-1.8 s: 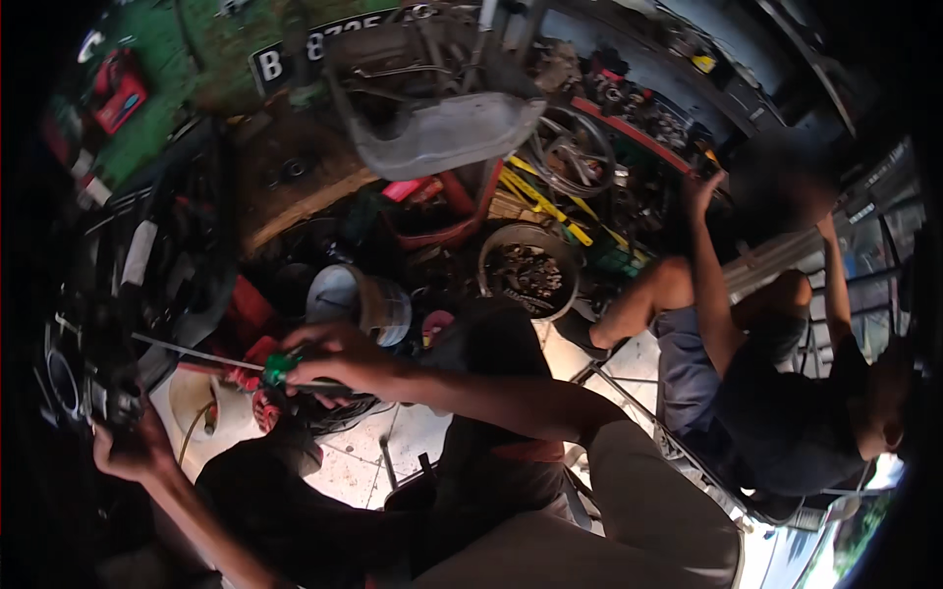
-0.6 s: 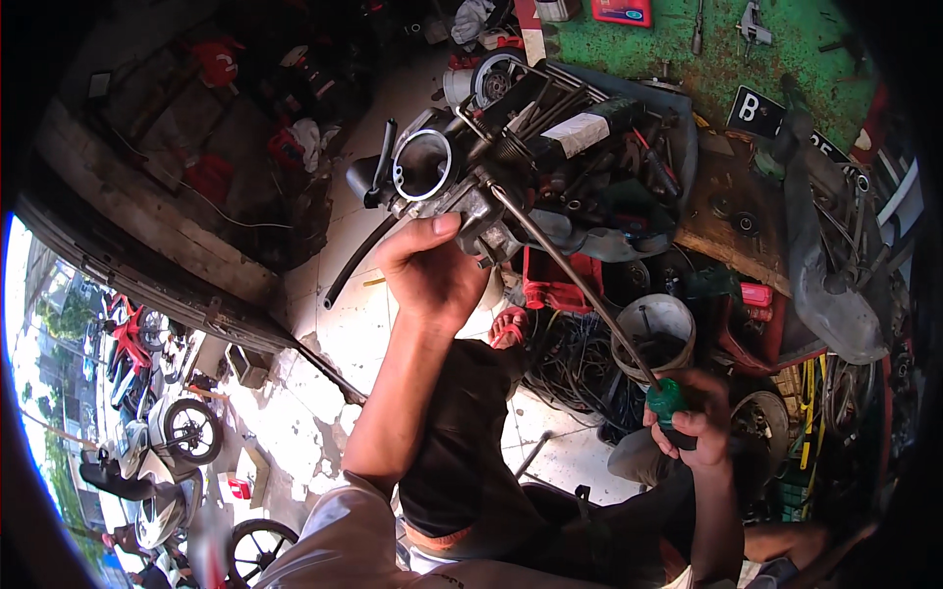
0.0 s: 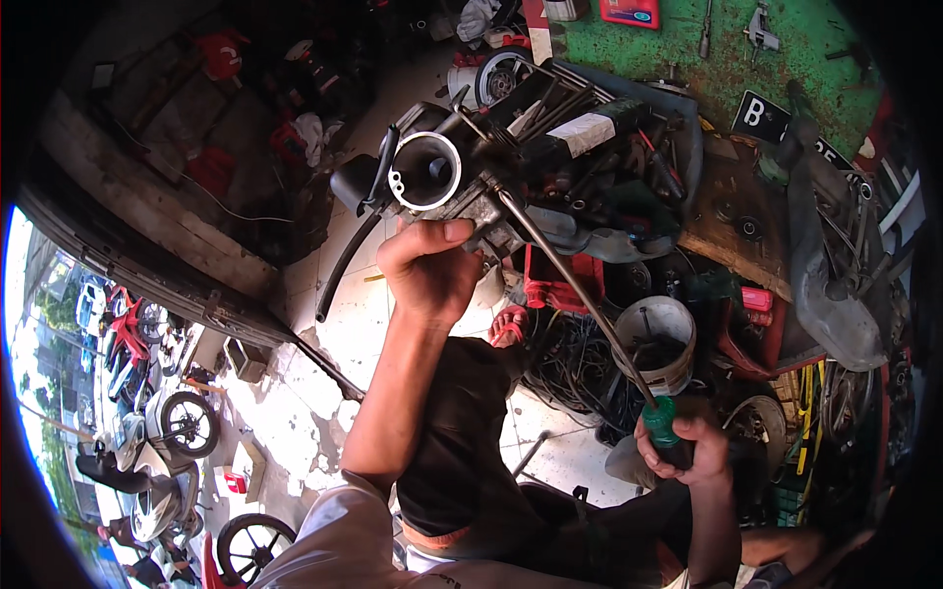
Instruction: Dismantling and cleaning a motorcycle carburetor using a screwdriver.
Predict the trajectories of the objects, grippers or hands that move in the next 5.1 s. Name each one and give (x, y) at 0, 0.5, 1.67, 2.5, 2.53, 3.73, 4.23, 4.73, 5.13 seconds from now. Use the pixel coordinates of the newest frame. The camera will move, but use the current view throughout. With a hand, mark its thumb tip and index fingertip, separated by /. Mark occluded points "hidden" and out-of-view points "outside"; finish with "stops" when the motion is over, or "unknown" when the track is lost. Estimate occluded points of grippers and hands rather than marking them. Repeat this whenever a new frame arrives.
metal carburetor with black hose: (449, 188) (450, 189) (465, 194) (442, 193) (446, 193) (455, 188) (463, 203) stops
long green-handled screwdriver: (611, 339) (602, 343) (600, 353) (585, 360) (586, 360) (735, 262) (726, 195) (735, 197) (760, 211)
left hand: (447, 237)/(460, 151) (441, 240)/(461, 155) (453, 248)/(479, 170) (429, 235)/(456, 160) (432, 237)/(460, 161) (427, 206)/(464, 160) (431, 226)/(476, 169) stops
right hand: (679, 422)/(642, 429) (642, 443)/(640, 411) (613, 461)/(615, 425) (618, 448)/(624, 426) (616, 447)/(625, 422) (704, 274)/(710, 282) (713, 218)/(728, 201) (728, 200)/(732, 203) (742, 217)/(748, 222)

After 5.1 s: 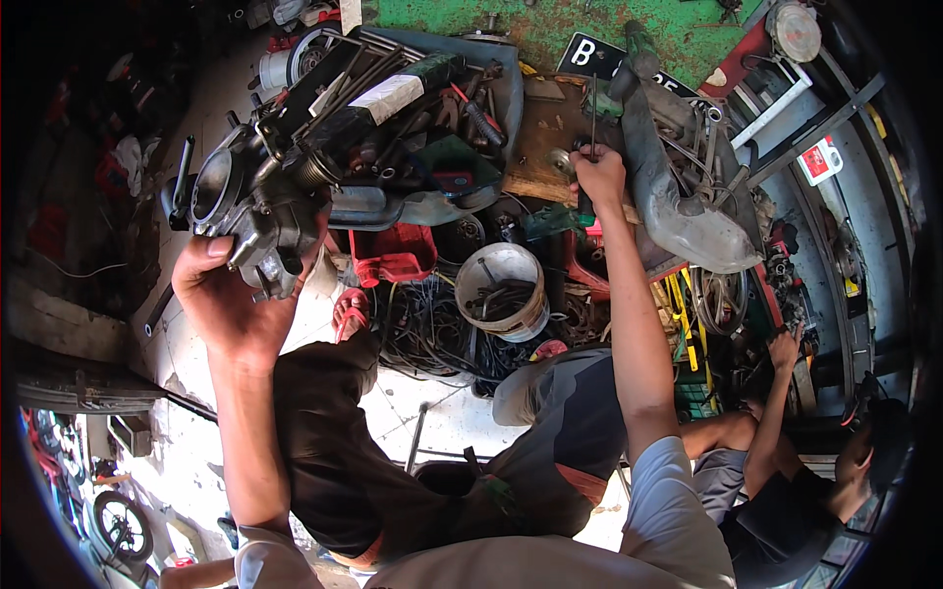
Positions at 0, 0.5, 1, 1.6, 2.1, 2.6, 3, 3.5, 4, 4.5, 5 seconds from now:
metal carburetor with black hose: (253, 211) (259, 211) (260, 209) (269, 206) (266, 208) (272, 206) (320, 184) (309, 180) (298, 187) (282, 202) (273, 207)
long green-handled screwdriver: (594, 143) (534, 144) (532, 143) (527, 145) (529, 146) (522, 139) (558, 137) (544, 134) (547, 138) (528, 138) (574, 147)
left hand: (218, 245)/(264, 163) (223, 242)/(270, 165) (220, 238)/(271, 166) (231, 239)/(278, 167) (229, 236)/(272, 164) (232, 234)/(276, 166) (316, 196)/(339, 175) (303, 201)/(319, 191) (295, 200)/(312, 189) (268, 222)/(310, 155) (242, 226)/(279, 165)
right hand: (575, 152)/(581, 155) (521, 162)/(533, 157) (522, 165)/(531, 158) (516, 165)/(527, 158) (515, 164)/(526, 156) (512, 160)/(519, 149) (550, 158)/(551, 142) (542, 160)/(538, 145) (542, 160)/(542, 141) (521, 162)/(522, 148) (552, 152)/(561, 153)

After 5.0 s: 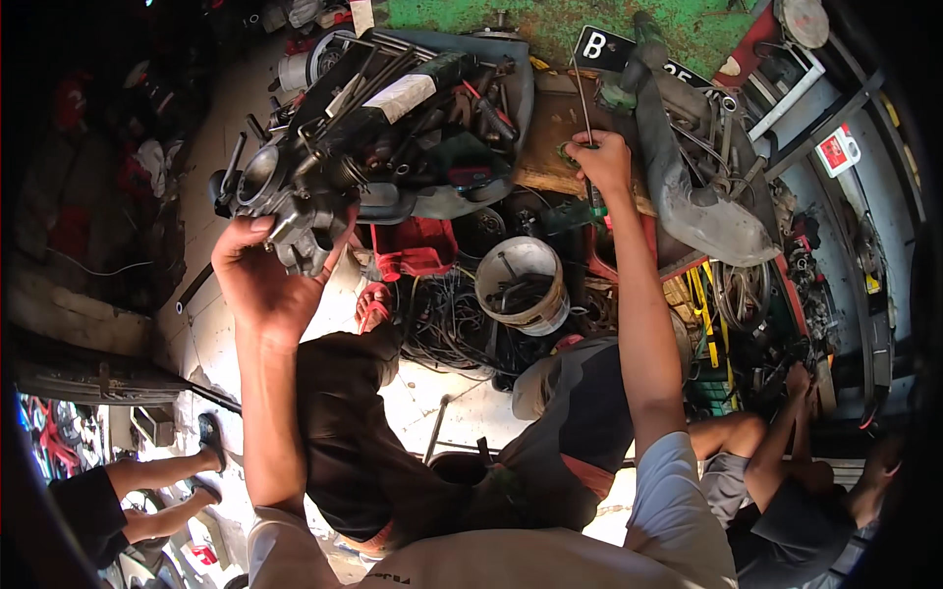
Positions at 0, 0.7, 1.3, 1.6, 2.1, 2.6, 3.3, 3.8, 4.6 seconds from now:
long green-handled screwdriver: (591, 140) (612, 129) (587, 156) (592, 151) (555, 133) (494, 323) (461, 338) stops
black diaphragm slide with needle: hidden (597, 136) (578, 153) (579, 149) (552, 140) stops
left hand: (262, 221)/(297, 164) (260, 221)/(299, 167) (256, 222)/(295, 165) (261, 226)/(300, 167) (274, 215)/(318, 155) (265, 225)/(309, 161) (271, 229)/(301, 155) (276, 227)/(301, 161) (284, 227)/(309, 173)
right hand: (569, 146)/(578, 146) (598, 141)/(606, 136) (584, 170)/(596, 161) (583, 159)/(601, 152) (550, 145)/(576, 144) (520, 378)/(481, 375) (503, 382)/(466, 396) stops

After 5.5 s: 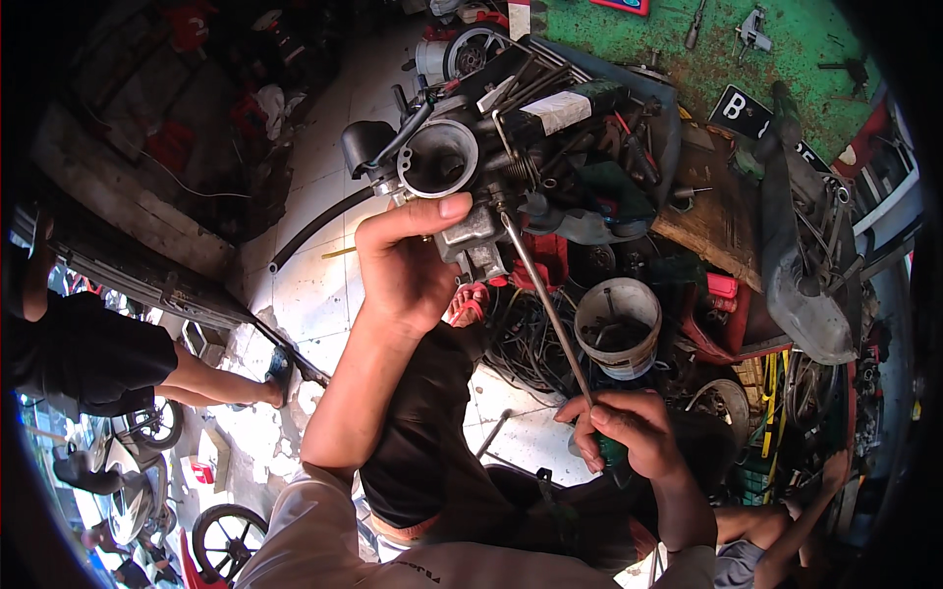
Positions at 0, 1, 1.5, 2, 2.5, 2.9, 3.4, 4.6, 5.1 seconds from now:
metal carburetor with black hose: (454, 188) (468, 206) (492, 227) (519, 265) (543, 342) (546, 324) (569, 324) (482, 328) (476, 278)
long green-handled screwdriver: (575, 364) (557, 383) (561, 397) (571, 455) (665, 420) (647, 387) (653, 388) (599, 493) (654, 376)
left hand: (453, 202)/(488, 167) (485, 242)/(461, 171) (505, 262)/(503, 202) (522, 294)/(527, 246) (568, 386)/(552, 294) (568, 377)/(527, 269) (584, 370)/(543, 267) (480, 314)/(500, 304) (457, 255)/(497, 252)
right hand: (599, 409)/(560, 415) (576, 422)/(551, 414) (560, 438)/(539, 420) (565, 473)/(565, 474) (601, 390)/(603, 364) (588, 363)/(588, 355) (609, 362)/(608, 354) (602, 572)/(615, 517) (707, 504)/(720, 444)

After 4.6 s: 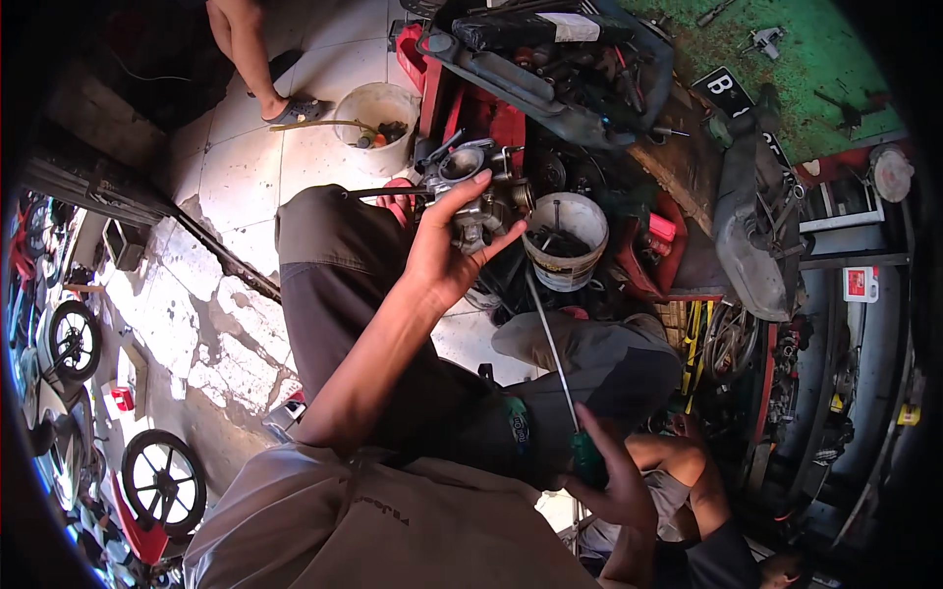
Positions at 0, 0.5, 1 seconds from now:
metal carburetor with black hose: (476, 191) (478, 142) (456, 135)
long green-handled screwdriver: (564, 386) (645, 261) (602, 268)
left hand: (482, 175)/(496, 173) (467, 114)/(504, 123) (455, 116)/(489, 120)
right hand: (570, 471)/(582, 411) (695, 384)/(703, 331) (652, 372)/(651, 324)

